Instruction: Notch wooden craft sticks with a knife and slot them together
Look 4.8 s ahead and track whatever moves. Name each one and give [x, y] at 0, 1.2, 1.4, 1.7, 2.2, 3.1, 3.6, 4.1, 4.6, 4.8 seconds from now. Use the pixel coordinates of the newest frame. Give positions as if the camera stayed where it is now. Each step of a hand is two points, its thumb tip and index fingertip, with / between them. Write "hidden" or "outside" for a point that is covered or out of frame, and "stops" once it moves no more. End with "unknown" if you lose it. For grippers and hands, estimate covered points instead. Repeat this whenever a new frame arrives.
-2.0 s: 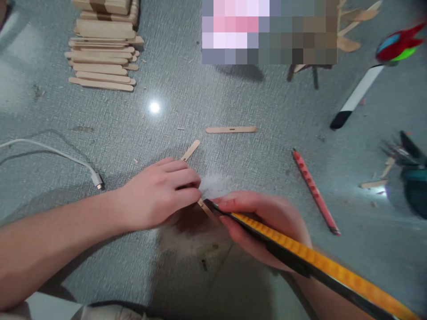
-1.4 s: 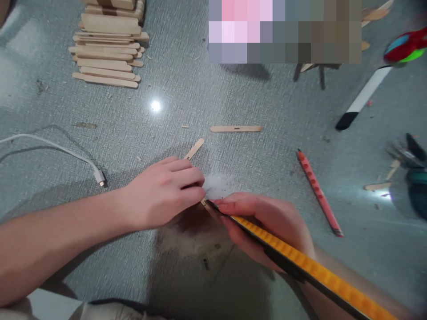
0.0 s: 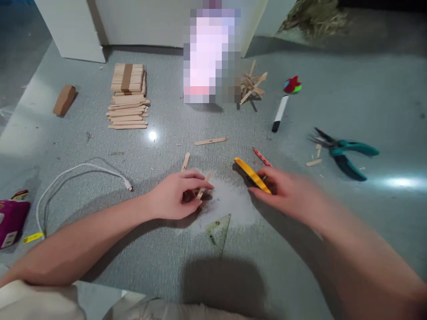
notched wooden craft stick: [204, 188] [202, 200] [201, 200] [202, 200] [204, 196] [204, 195] [205, 195] [207, 195] [210, 195] [213, 193]
clear triangle ruler: [219, 233] [235, 228] [238, 227] [235, 231] [204, 224] [206, 209] [216, 207] [228, 206] [239, 204] [253, 197]
left hand: [199, 199]/[212, 193] [196, 195]/[196, 201] [193, 194]/[198, 200] [194, 195]/[192, 202] [191, 194]/[190, 199] [194, 195]/[192, 199] [195, 194]/[193, 200] [198, 196]/[198, 200] [196, 196]/[204, 197] [202, 194]/[209, 196]
right hand: [249, 189]/[258, 185] [229, 232]/[243, 225] [231, 231]/[241, 223] [230, 229]/[234, 238] [221, 236]/[211, 212] [215, 214]/[204, 201] [213, 211]/[201, 199] [211, 210]/[202, 199] [236, 207]/[229, 196] [247, 198]/[244, 190]

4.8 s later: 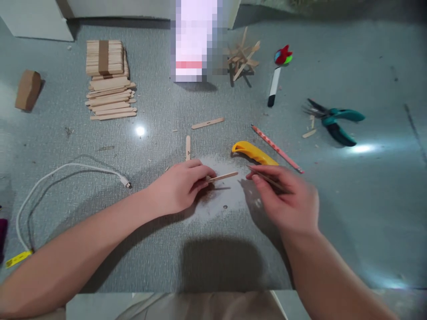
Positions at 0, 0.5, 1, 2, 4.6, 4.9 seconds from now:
notched wooden craft stick: [219, 178] [221, 180] [225, 190] [215, 191] [219, 208] [216, 195]
clear triangle ruler: [259, 176] hidden hidden [241, 184] stops
left hand: [207, 181]/[214, 182] [213, 188]/[220, 188] [216, 200]/[219, 198] [216, 188]/[213, 190] unknown
right hand: [253, 178]/[249, 170] [224, 192]/[225, 177] [229, 184]/[223, 187] [232, 182]/[234, 180] [231, 198]/[227, 199] [244, 197]/[241, 194]

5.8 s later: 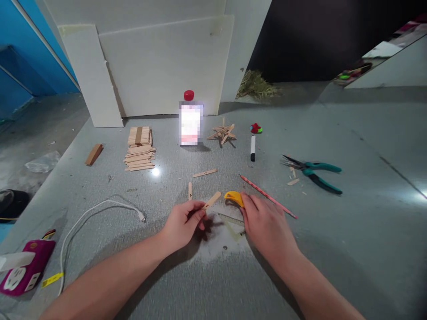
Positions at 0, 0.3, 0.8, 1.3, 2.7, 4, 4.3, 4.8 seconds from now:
yellow utility knife: [238, 199] [323, 232] [254, 208] [253, 232] [235, 249] [236, 248] [233, 247] [233, 238]
notched wooden craft stick: [207, 204] [201, 198] [207, 200] [196, 195] [210, 207] stops
left hand: [208, 211]/[209, 211] [203, 203]/[202, 203] [200, 201]/[207, 202] [198, 198]/[197, 206] [203, 217]/[210, 207] [203, 214]/[202, 215] [204, 215]/[204, 212] [204, 215]/[203, 216]
right hand: [246, 208]/[240, 195] [303, 228]/[319, 221] [273, 234]/[254, 205] [247, 245]/[236, 228] [231, 256]/[219, 242] [233, 246]/[220, 243] [229, 249]/[220, 245] [234, 247]/[225, 232]

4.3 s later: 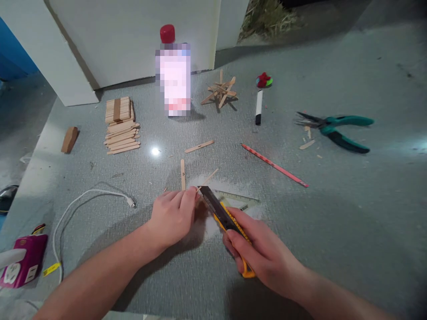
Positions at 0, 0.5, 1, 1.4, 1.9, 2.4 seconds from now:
yellow utility knife: [228, 227] [228, 217] [231, 216] [246, 207] [234, 219] [235, 217]
notched wooden craft stick: [202, 185] [203, 186] [202, 185] [191, 181] [197, 187] [199, 187]
left hand: [194, 197]/[195, 193] [194, 196]/[194, 196] [190, 197]/[192, 195] [188, 189]/[190, 194] [191, 197]/[193, 191] [192, 197]/[195, 192]
right hand: [223, 230]/[214, 224] [230, 226]/[220, 211] [233, 225]/[222, 215] [246, 215]/[238, 207] [234, 229]/[224, 220] [235, 228]/[227, 220]

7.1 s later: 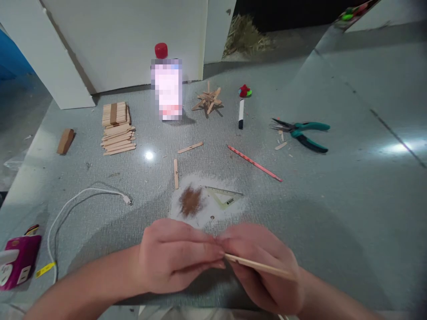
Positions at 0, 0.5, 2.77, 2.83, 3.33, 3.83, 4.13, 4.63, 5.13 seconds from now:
notched wooden craft stick: [237, 260] [238, 255] [239, 264] [239, 264] [243, 269] [244, 270] [240, 262] [241, 263] [238, 259]
left hand: [222, 266]/[224, 255] [224, 254]/[231, 252] [226, 255]/[232, 266] [226, 255]/[231, 267] [230, 257]/[232, 267] [227, 259]/[234, 269] [223, 256]/[232, 266] [227, 256]/[234, 266] [225, 252]/[231, 260]

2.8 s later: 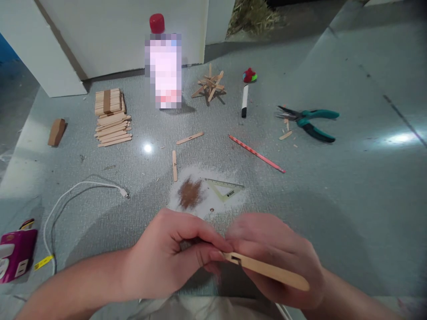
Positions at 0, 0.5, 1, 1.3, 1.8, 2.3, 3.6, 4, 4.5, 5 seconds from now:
yellow utility knife: hidden hidden hidden hidden hidden hidden hidden hidden [240, 167] [259, 185]
notched wooden craft stick: [240, 260] [245, 265] [246, 265] [241, 257] [242, 259] [239, 254] [238, 250] [216, 212] [191, 185] [200, 198]
left hand: [226, 251]/[231, 262] [230, 253]/[232, 263] [227, 255]/[234, 265] [222, 251]/[232, 261] [227, 251]/[235, 261] [225, 247]/[231, 256] [227, 247]/[232, 246] [214, 222]/[216, 212] [194, 187]/[193, 189] [200, 202]/[200, 206]
right hand: [241, 263]/[228, 264] [245, 268]/[227, 265] [257, 281]/[243, 278] [249, 264]/[233, 267] [251, 264]/[233, 270] [250, 259]/[232, 263] [242, 250]/[225, 250] [235, 214]/[223, 215] [232, 169]/[231, 160] [209, 195]/[203, 194]

